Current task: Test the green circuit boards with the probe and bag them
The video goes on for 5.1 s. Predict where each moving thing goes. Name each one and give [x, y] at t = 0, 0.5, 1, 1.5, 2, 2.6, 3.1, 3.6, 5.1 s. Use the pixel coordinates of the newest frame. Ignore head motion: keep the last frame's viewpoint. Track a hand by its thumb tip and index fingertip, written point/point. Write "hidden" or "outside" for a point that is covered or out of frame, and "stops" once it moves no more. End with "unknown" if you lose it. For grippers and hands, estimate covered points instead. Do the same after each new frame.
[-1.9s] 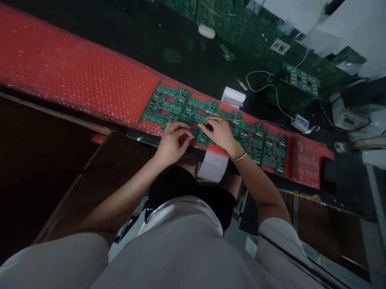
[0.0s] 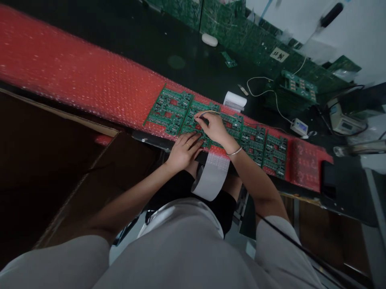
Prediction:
thin probe cable with white connector: [202, 113] [200, 114] [200, 113] [201, 112] [201, 111] [201, 111] [209, 108] [208, 108] [197, 82]
white label strip: [213, 175] [213, 175] [213, 175] [222, 170] [220, 174] [220, 175] [212, 173] stops
left hand: [201, 149]/[205, 144] [201, 150]/[205, 143] [200, 149]/[205, 142] [217, 171]/[218, 167] [219, 168]/[220, 167] [218, 168]/[218, 169] [186, 123]/[186, 125] [193, 111]/[194, 113] [196, 130]/[193, 112]
right hand: [195, 118]/[193, 119] [195, 120]/[191, 121] [195, 120]/[191, 123] [194, 119]/[193, 119] [194, 119]/[193, 118] [194, 119]/[193, 119] [201, 112]/[200, 113] [202, 112]/[202, 113] [187, 86]/[187, 90]

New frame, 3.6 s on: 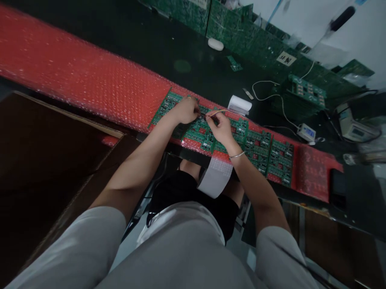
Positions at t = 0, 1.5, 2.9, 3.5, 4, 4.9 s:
thin probe cable with white connector: [213, 112] [203, 86] [196, 85] [198, 85] [199, 85] [199, 90]
white label strip: [216, 177] [216, 177] [219, 183] [219, 186] [215, 173] [215, 173]
left hand: [198, 115]/[198, 116] [200, 134]/[197, 116] [224, 174]/[225, 175] [224, 174]/[224, 177] [182, 113]/[184, 115] [184, 106]/[185, 107]
right hand: [206, 116]/[206, 117] [193, 90]/[193, 94] [187, 92]/[192, 96] [187, 92]/[193, 97] [188, 88]/[190, 94] [188, 91]/[189, 98]

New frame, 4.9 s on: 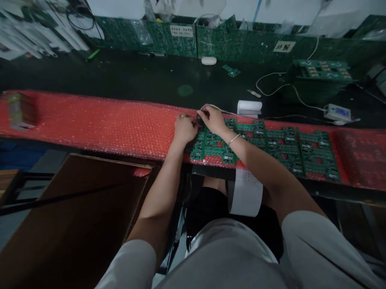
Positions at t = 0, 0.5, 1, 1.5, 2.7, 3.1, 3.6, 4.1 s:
thin probe cable with white connector: [206, 105] [207, 105] [206, 105] [206, 105] [225, 104] [223, 109] [221, 111] [202, 127]
white label strip: [247, 192] [247, 192] [247, 192] [247, 192] [256, 187] [258, 193] [256, 195] [247, 194]
right hand: [197, 110]/[199, 115] [196, 108]/[200, 115] [196, 109]/[199, 114] [197, 110]/[199, 114] [214, 111]/[214, 116] [212, 118]/[211, 119] [208, 121]/[212, 125] [195, 137]/[196, 138]

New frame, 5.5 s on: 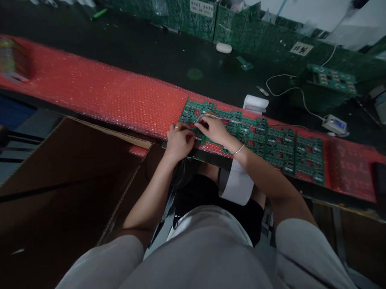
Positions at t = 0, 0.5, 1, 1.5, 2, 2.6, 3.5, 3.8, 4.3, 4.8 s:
thin probe cable with white connector: [203, 116] [202, 115] [213, 104] [219, 102] [218, 102] [212, 101] [200, 112] [201, 112] stops
left hand: [193, 136]/[195, 138] [198, 143]/[199, 138] [200, 146]/[201, 139] [253, 178]/[254, 175] [253, 174]/[254, 175] [196, 135]/[197, 136] [168, 105]/[170, 106] [173, 105]/[176, 106] [184, 110]/[189, 112] [185, 113]/[190, 112]
right hand: [194, 123]/[197, 126] [194, 123]/[197, 126] [207, 111]/[206, 114] [215, 109]/[216, 115] [215, 108]/[217, 115] [204, 107]/[205, 112] [187, 118]/[184, 121] [186, 118]/[183, 120] [185, 119]/[187, 120] [185, 119]/[187, 120]

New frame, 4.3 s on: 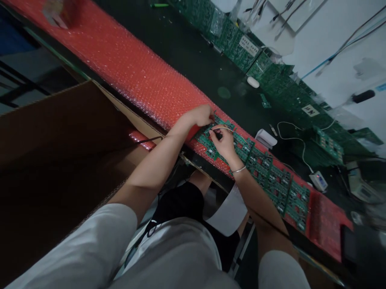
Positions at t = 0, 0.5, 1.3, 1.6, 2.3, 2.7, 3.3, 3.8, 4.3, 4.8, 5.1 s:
thin probe cable with white connector: [219, 127] [219, 128] [218, 127] [222, 126] [266, 116] [266, 116] [264, 120] [261, 113] [260, 104] [235, 121] [226, 119]
left hand: [210, 122]/[212, 124] [209, 124]/[211, 125] [211, 127]/[211, 119] [211, 124]/[210, 117] [262, 179]/[262, 170] [293, 229]/[298, 215] [273, 173]/[267, 165] [258, 120]/[264, 102] [280, 110]/[268, 118] [208, 131]/[207, 126] [204, 140]/[201, 128]
right hand: [211, 130]/[211, 132] [211, 131]/[211, 132] [211, 131]/[210, 132] [218, 127]/[218, 129] [286, 173]/[286, 167] [340, 236]/[343, 238] [277, 139]/[275, 137] [288, 113]/[280, 111] [255, 129]/[251, 129] [232, 126]/[233, 123] [219, 123]/[222, 121]

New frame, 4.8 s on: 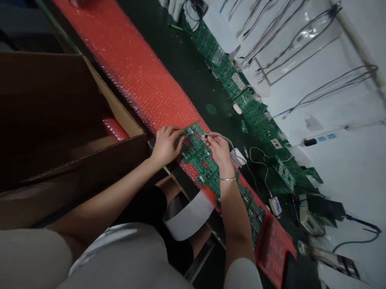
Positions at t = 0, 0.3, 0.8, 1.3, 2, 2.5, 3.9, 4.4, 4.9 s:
thin probe cable with white connector: [213, 136] [207, 133] [207, 135] [204, 138] [202, 139] [202, 137] [242, 139] stops
red bubble-wrapped bundle of boards: [273, 250] [273, 250] [273, 250] [273, 250] [273, 250] [273, 250] [279, 246] [282, 244] [278, 233]
left hand: [184, 136]/[185, 132] [180, 144]/[180, 133] [180, 145]/[178, 132] [180, 146]/[178, 133] [180, 146]/[178, 133] [180, 146]/[178, 133] [259, 244]/[262, 231] [266, 252]/[270, 239] [257, 239]/[261, 219]
right hand: [207, 136]/[209, 135] [197, 132]/[200, 131] [195, 130]/[197, 132] [190, 135]/[188, 136] [188, 135]/[184, 137] [188, 135]/[187, 135] [282, 251]/[294, 256] [286, 254]/[296, 242] [285, 235]/[285, 226]

